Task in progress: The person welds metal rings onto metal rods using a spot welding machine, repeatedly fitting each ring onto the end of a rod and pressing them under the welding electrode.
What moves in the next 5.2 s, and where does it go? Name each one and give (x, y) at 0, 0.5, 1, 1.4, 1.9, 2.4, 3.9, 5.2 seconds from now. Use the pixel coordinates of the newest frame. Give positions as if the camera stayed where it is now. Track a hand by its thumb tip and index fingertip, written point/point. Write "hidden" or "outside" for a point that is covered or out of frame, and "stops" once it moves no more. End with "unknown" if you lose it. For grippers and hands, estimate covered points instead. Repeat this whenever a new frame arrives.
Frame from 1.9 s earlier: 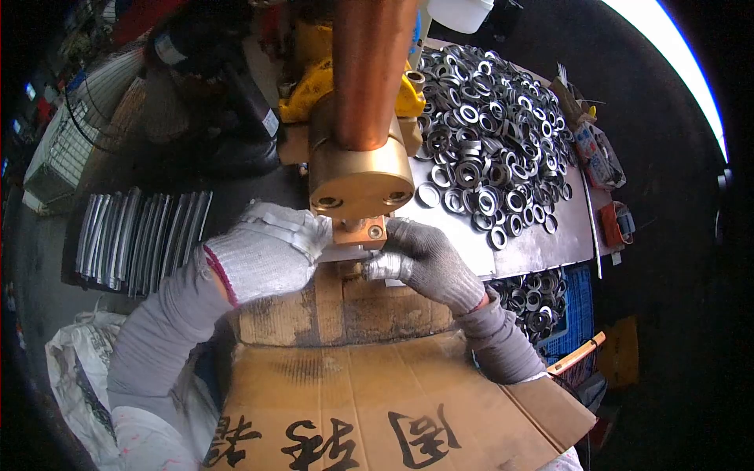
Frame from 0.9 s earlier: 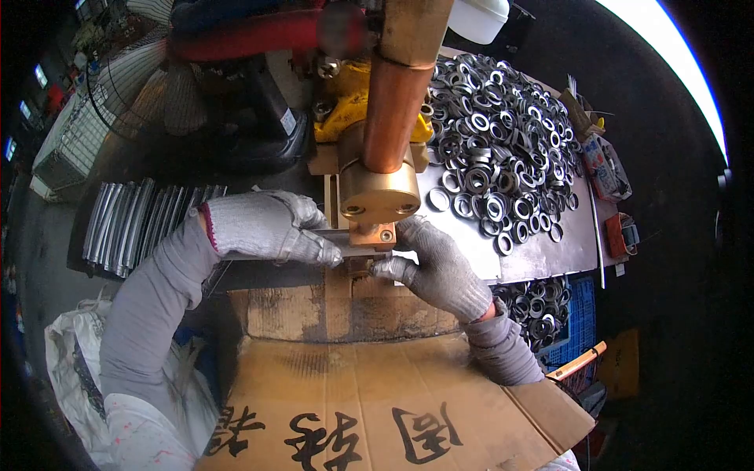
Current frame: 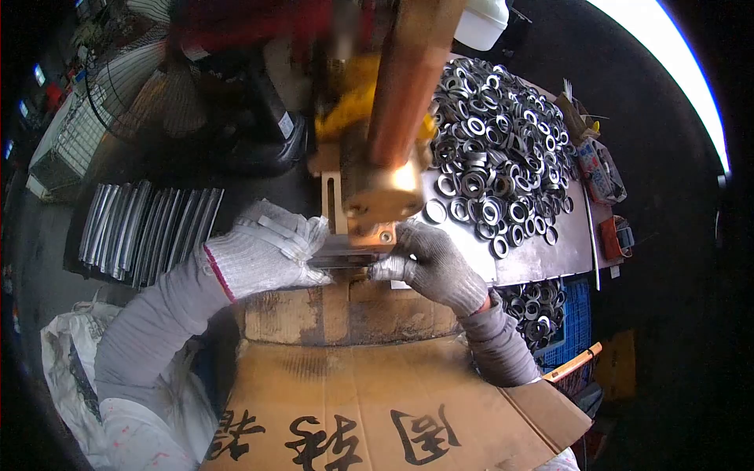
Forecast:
welded metal strip assembly: (330, 256) (308, 249) (315, 252) hidden hidden hidden hidden hidden
metal ring: (435, 212) (437, 211) (437, 245) (436, 248) (435, 250) (438, 251) (396, 245) (377, 255)
curved metal strip: hidden (260, 212) (260, 212) (260, 212) (219, 251) (264, 213) (316, 248) (320, 246)
left hand: (323, 283)/(297, 240) (301, 268)/(297, 227) (306, 275)/(305, 230) (223, 338)/(199, 299) (214, 278)/(201, 256) (251, 230)/(256, 214) (325, 268)/(315, 229) (315, 266)/(306, 235)
right hand: (375, 278)/(372, 228) (449, 221)/(451, 198) (454, 235)/(452, 226) (442, 245)/(438, 233) (444, 249)/(439, 235) (450, 250)/(449, 228) (392, 272)/(394, 224) (374, 274)/(379, 226)

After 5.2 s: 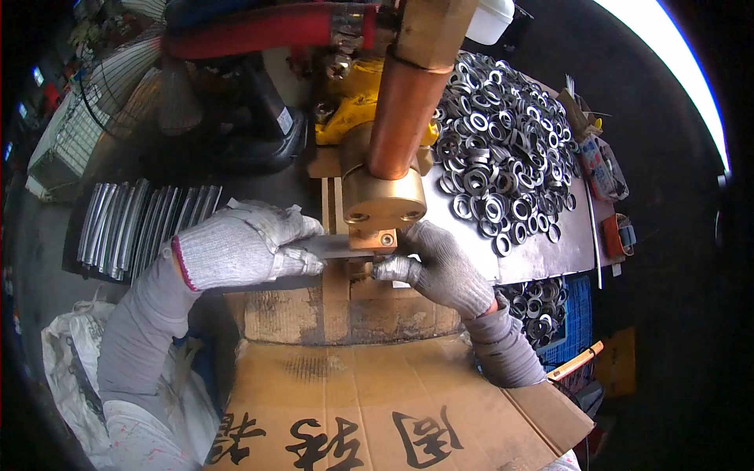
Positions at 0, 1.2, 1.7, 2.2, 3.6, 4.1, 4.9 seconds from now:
metal ring: (381, 257) hidden hidden hidden hidden (386, 326) hidden
curved metal strip: (320, 246) (294, 272) (294, 270) (311, 266) (316, 269) (328, 288) (312, 238)
curved metal strip: (210, 208) (236, 237) (238, 214) (283, 241) (313, 246) (330, 271) (314, 245)
metal ring: (502, 244) (502, 244) (502, 244) (502, 244) (502, 244) (502, 244) (468, 251)
left hand: (316, 267)/(306, 235) (231, 265)/(223, 244) (223, 234)/(224, 226) (284, 266)/(280, 214) (290, 267)/(298, 229) (281, 273)/(299, 212) (307, 261)/(304, 219)
right hand: (377, 274)/(381, 224) (380, 270)/(377, 239) (380, 270)/(377, 235) (377, 272)/(375, 234) (391, 294)/(391, 251) (363, 306)/(363, 304) (465, 254)/(471, 239)

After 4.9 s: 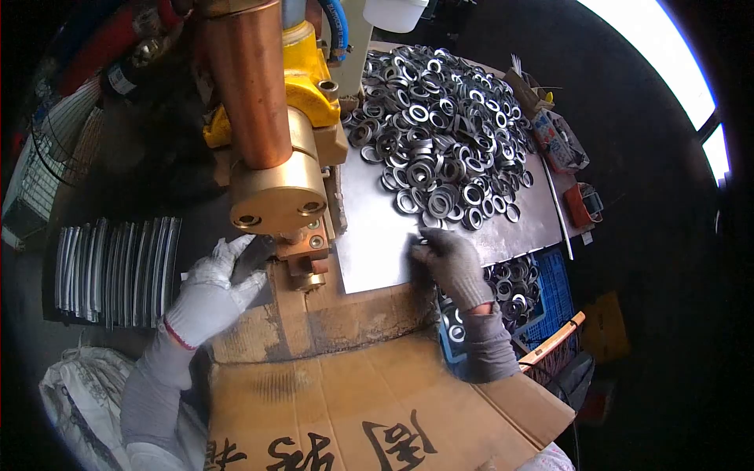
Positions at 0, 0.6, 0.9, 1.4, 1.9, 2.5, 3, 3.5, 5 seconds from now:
curved metal strip: (254, 257) (278, 271) (282, 269) (285, 266) (284, 266) (274, 259) (269, 258) (278, 269) (275, 276)
curved metal strip: (258, 264) hidden hidden hidden hidden (282, 275) (282, 278) (283, 280) (276, 285)
metal ring: (421, 245) (401, 245) (389, 245) (324, 262) (323, 263) (319, 269) (317, 270) (318, 273) (332, 270)
left hand: (255, 280)/(247, 239) (268, 273)/(260, 254) (265, 266)/(263, 248) (268, 254)/(266, 243) (272, 249)/(269, 239) (280, 282)/(268, 241) (279, 284)/(266, 247) (272, 301)/(254, 257) (255, 303)/(247, 254)
right hand: (416, 250)/(422, 233) (406, 261)/(404, 225) (397, 263)/(385, 228) (321, 281)/(315, 236) (318, 283)/(311, 242) (317, 285)/(317, 230) (318, 289)/(318, 226) (318, 283)/(314, 240) (398, 254)/(394, 235)

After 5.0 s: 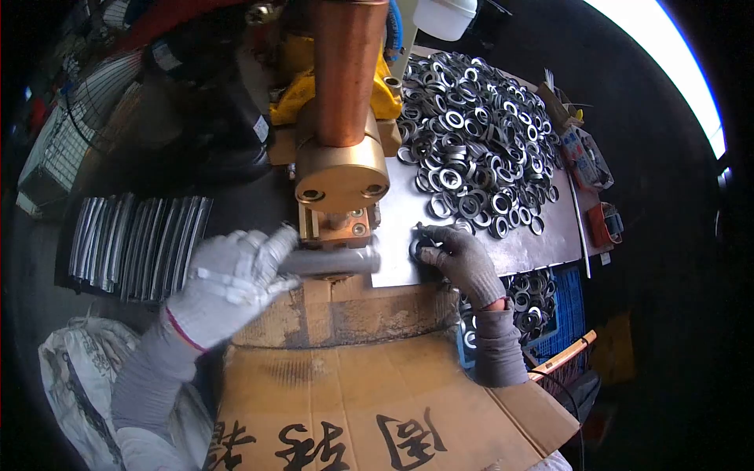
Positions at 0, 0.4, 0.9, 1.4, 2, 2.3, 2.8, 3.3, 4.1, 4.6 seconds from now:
curved metal strip: (309, 261) (54, 328) hidden hidden hidden hidden hidden hidden hidden hidden
curved metal strip: (309, 270) (55, 333) hidden hidden hidden hidden hidden hidden hidden hidden
metal ring: (365, 260) (43, 282) hidden hidden hidden hidden hidden hidden hidden hidden
metal ring: (422, 248) (420, 248) (416, 250) (422, 248) (420, 246) (421, 243) (410, 243) (406, 242) (377, 241) (359, 257)
curved metal strip: (198, 235) (198, 235) (194, 236) (237, 251) (265, 240) (271, 247) (273, 249) (272, 249) (297, 254) (300, 255)
left hand: (285, 286)/(283, 236) (67, 346)/(45, 332) (194, 265)/(191, 259) (230, 264)/(226, 255) (265, 265)/(262, 217) (281, 269)/(277, 219) (284, 274)/(277, 225) (283, 274)/(277, 226) (300, 268)/(298, 225) (303, 270)/(294, 230)
right hand: (427, 252)/(424, 234) (428, 257)/(423, 235) (420, 255)/(418, 233) (421, 255)/(423, 229) (427, 257)/(419, 226) (416, 242)/(421, 221) (419, 242)/(422, 222) (417, 241)/(423, 209) (372, 266)/(375, 216) (354, 274)/(354, 235)

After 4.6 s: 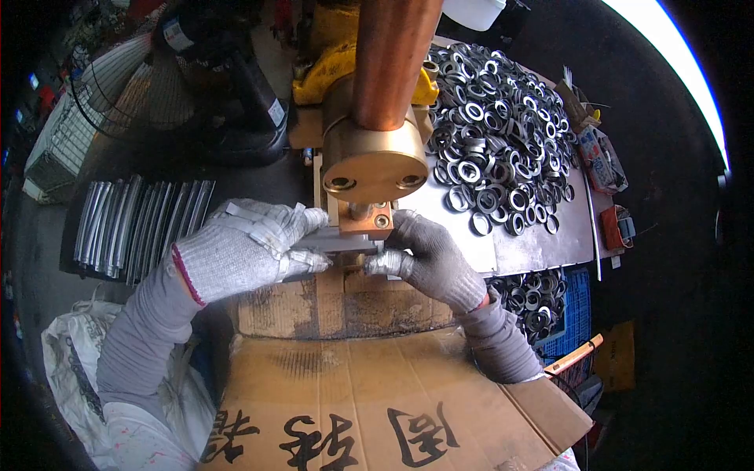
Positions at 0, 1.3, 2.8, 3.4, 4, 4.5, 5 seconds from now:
curved metal strip: (316, 245) (318, 255) (286, 264) (284, 264) (288, 261) (324, 262) (319, 262)
curved metal strip: hidden hidden (186, 220) (223, 222) (263, 210) (319, 232) (304, 234)
left hand: (319, 261)/(310, 218) (304, 272)/(288, 251) (217, 237)/(208, 228) (235, 250)/(229, 235) (250, 222)/(257, 186) (314, 252)/(312, 219) (302, 257)/(301, 209)

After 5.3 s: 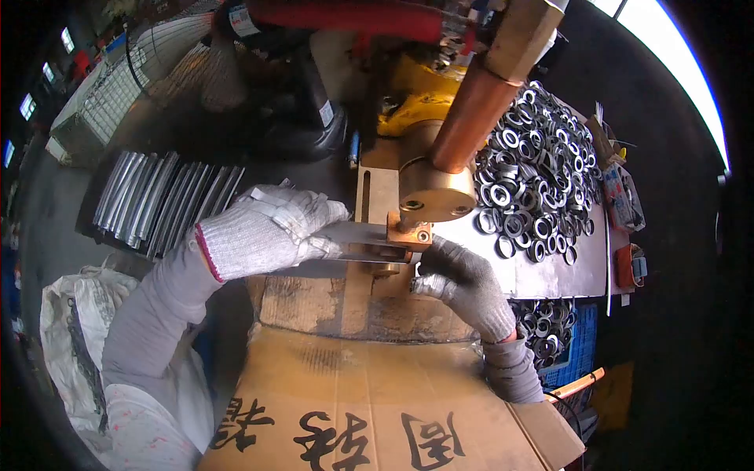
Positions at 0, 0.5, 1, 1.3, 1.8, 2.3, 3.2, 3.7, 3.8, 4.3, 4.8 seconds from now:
metal ring: hidden (433, 320) (353, 336) hidden hidden hidden hidden hidden hidden hidden hidden
curved metal strip: (344, 257) (366, 295) (321, 270) (341, 223) (362, 245) (365, 244) (364, 245) (364, 243) (363, 245) (361, 235) (356, 229)
curved metal strip: (344, 233) (371, 282) (348, 257) (348, 230) hidden hidden hidden hidden hidden (368, 250) (365, 248)
metal ring: hidden hidden hidden (490, 222) (464, 257) (459, 255) (413, 253) stops
left hand: (332, 253)/(335, 214) (348, 291)/(378, 257) (338, 229)/(349, 225) (343, 251)/(342, 228) (350, 249)/(354, 217) (351, 235)/(353, 221) (350, 228)/(348, 218) (351, 230)/(354, 213) (350, 231)/(350, 215) (359, 260)/(339, 217) (360, 264)/(353, 212)
right hand: (415, 289)/(423, 238) (415, 288)/(402, 281) (423, 281)/(418, 261) (490, 223)/(499, 206) (471, 264)/(477, 241) (453, 270)/(464, 246) (408, 270)/(407, 229) (404, 273)/(411, 227) (405, 274)/(412, 229) (404, 274)/(416, 220) (409, 273)/(419, 223)

